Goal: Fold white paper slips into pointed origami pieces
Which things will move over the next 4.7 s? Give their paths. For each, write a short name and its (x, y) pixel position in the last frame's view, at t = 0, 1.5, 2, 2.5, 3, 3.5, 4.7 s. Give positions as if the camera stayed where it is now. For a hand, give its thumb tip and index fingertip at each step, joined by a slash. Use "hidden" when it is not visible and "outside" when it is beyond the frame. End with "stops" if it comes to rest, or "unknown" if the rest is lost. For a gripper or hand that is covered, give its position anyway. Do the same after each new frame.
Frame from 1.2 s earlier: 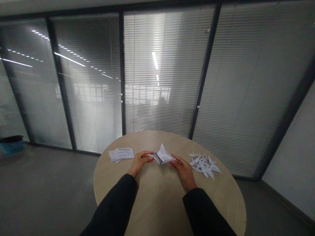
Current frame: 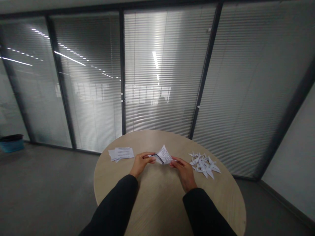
folded white printed paper: (163, 157) (163, 167) (167, 184) (163, 183) (162, 184) (163, 184) (163, 175)
left hand: (156, 158)/(155, 154) (153, 156)/(152, 156) (161, 165)/(160, 164) (162, 163)/(160, 166) (164, 162)/(163, 165) stops
right hand: (172, 160)/(171, 157) (179, 157)/(176, 153) (163, 170)/(163, 173) (162, 168)/(163, 170) (162, 167)/(161, 169) stops

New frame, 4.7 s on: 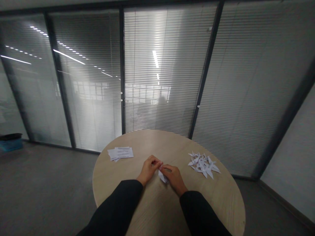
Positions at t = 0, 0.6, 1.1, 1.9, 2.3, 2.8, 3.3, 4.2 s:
folded white printed paper: (162, 175) (168, 174) (163, 168) (158, 163) (159, 165) (159, 162) (163, 161) (163, 163)
left hand: (162, 162)/(161, 165) (169, 174)/(170, 168) (160, 161)/(161, 160) (159, 157)/(158, 159) (155, 155)/(156, 157) (153, 154)/(153, 156) (160, 161)/(161, 155) (162, 163)/(164, 161)
right hand: (159, 167)/(158, 170) (167, 163)/(163, 165) unknown

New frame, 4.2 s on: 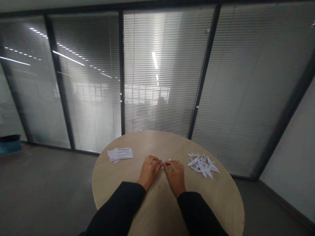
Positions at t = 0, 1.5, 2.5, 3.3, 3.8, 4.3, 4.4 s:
left hand: (162, 164)/(163, 162) (161, 160)/(160, 163) (157, 156)/(156, 161) (160, 162)/(158, 155) (163, 163)/(162, 162) (162, 165)/(163, 164) (162, 166)/(163, 164)
right hand: (164, 163)/(164, 165) (164, 166)/(160, 161) (167, 164)/(165, 156) (165, 163)/(163, 162) (165, 165)/(162, 161) (169, 160)/(171, 153) (169, 161)/(169, 154)

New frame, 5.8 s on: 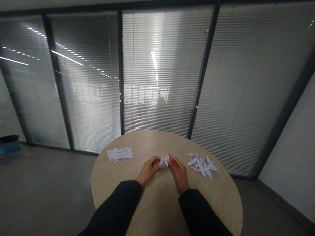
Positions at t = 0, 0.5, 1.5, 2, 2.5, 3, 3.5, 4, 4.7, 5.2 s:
folded white printed paper: (164, 161) (163, 161) (164, 163) (163, 164) (162, 165) (160, 164) (158, 162) (158, 163) (156, 162) (158, 164)
left hand: (164, 168)/(163, 161) (164, 167)/(161, 161) (161, 161)/(162, 160) (160, 165)/(161, 164) (160, 163)/(158, 160) (162, 167)/(161, 161) (159, 162)/(159, 158) (161, 163)/(159, 160) (159, 160)/(156, 158) (159, 160)/(158, 159)
right hand: (168, 160)/(169, 155) (166, 161)/(168, 153) (166, 162)/(168, 158) (164, 163)/(165, 157) (163, 164)/(166, 159) (163, 163)/(165, 163) (163, 164)/(163, 166) (160, 166)/(161, 165) (162, 164)/(162, 165) (161, 165)/(160, 163)

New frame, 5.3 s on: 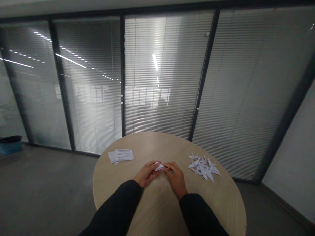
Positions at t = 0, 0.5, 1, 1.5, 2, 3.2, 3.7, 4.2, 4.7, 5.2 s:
folded white printed paper: (159, 167) (159, 166) (159, 164) (159, 165) (159, 167) (160, 166) (162, 168) (162, 167) (164, 171) (162, 173)
left hand: (160, 163)/(160, 163) (160, 164)/(159, 162) (161, 165)/(160, 162) (161, 164)/(161, 162) (162, 164)/(162, 164) (162, 167)/(159, 163) (162, 168)/(163, 164) (166, 172)/(162, 172) (166, 174)/(163, 175) (168, 175)/(165, 176)

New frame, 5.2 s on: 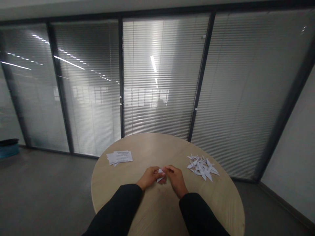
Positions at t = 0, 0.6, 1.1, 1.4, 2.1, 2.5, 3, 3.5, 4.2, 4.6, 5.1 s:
folded white printed paper: (161, 174) (159, 171) (160, 168) (160, 167) (162, 165) (159, 170) (158, 170) (157, 171) (156, 172) (158, 171) (159, 172)
left hand: (166, 175)/(164, 177) (163, 170)/(163, 173) (165, 174)/(164, 175) (164, 173)/(164, 174) (163, 170)/(163, 171) (160, 165)/(158, 168) (159, 165)/(156, 167) (157, 164)/(156, 167) (158, 163)/(158, 168) (163, 172)/(161, 169) (164, 174)/(161, 173)
right hand: (162, 167)/(162, 170) (162, 167)/(162, 170) (164, 166)/(163, 170) (163, 168)/(162, 171) (165, 166)/(164, 169) (162, 168)/(162, 172) (162, 169)/(162, 167) (157, 178)/(156, 167) (160, 170)/(158, 170) (164, 166)/(162, 168) (166, 165)/(164, 169)

